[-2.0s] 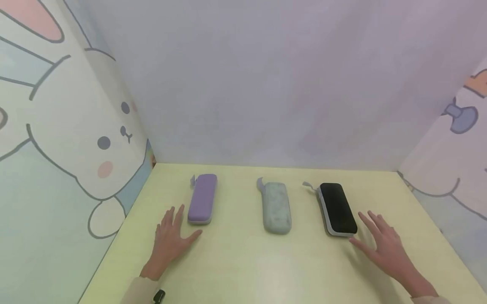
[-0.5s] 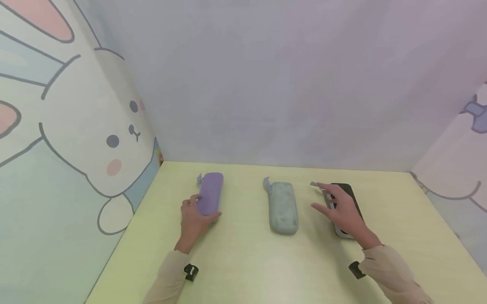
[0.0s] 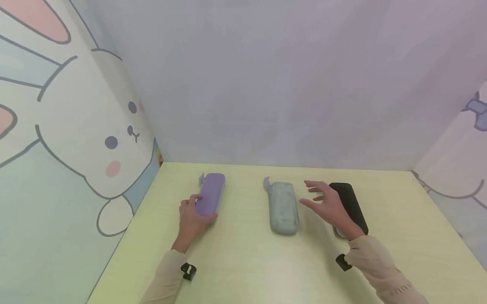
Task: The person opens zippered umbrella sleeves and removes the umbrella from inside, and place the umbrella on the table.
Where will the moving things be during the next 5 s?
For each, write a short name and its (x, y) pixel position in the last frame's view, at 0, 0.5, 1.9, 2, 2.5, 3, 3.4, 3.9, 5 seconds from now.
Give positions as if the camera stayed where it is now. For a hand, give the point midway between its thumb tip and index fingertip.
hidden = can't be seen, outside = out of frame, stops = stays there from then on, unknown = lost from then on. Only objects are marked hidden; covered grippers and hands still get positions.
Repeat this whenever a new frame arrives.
right hand: (306, 192) (293, 189) (268, 183) (265, 182) (255, 181) (246, 180) (240, 182) (235, 185) (230, 183)

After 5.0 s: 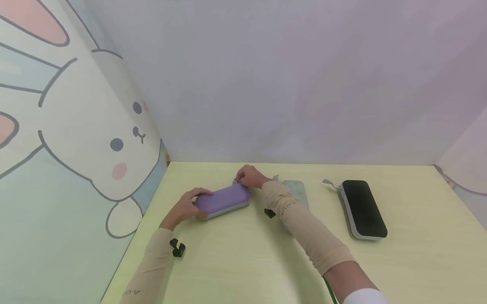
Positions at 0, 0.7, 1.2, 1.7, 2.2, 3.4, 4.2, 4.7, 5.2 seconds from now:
right hand: (238, 183) (240, 183) (242, 184) (243, 183) (246, 183) (253, 187) stops

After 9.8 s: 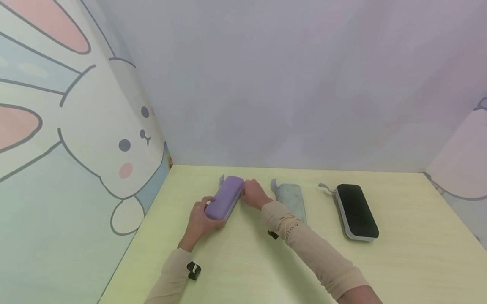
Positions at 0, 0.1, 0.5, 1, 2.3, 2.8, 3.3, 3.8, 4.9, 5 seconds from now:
right hand: (248, 195) (249, 196) (247, 197) (247, 199) (245, 206) (244, 208) (243, 210) (242, 213) (240, 218) (241, 218)

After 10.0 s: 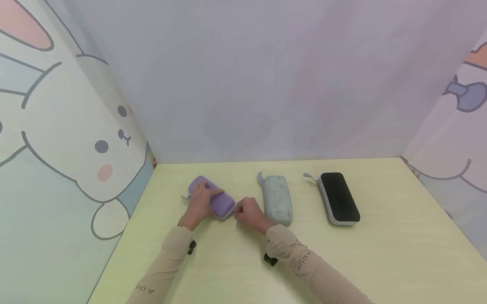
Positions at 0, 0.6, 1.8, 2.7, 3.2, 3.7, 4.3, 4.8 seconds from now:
left hand: (217, 205) (219, 205) (196, 195) stops

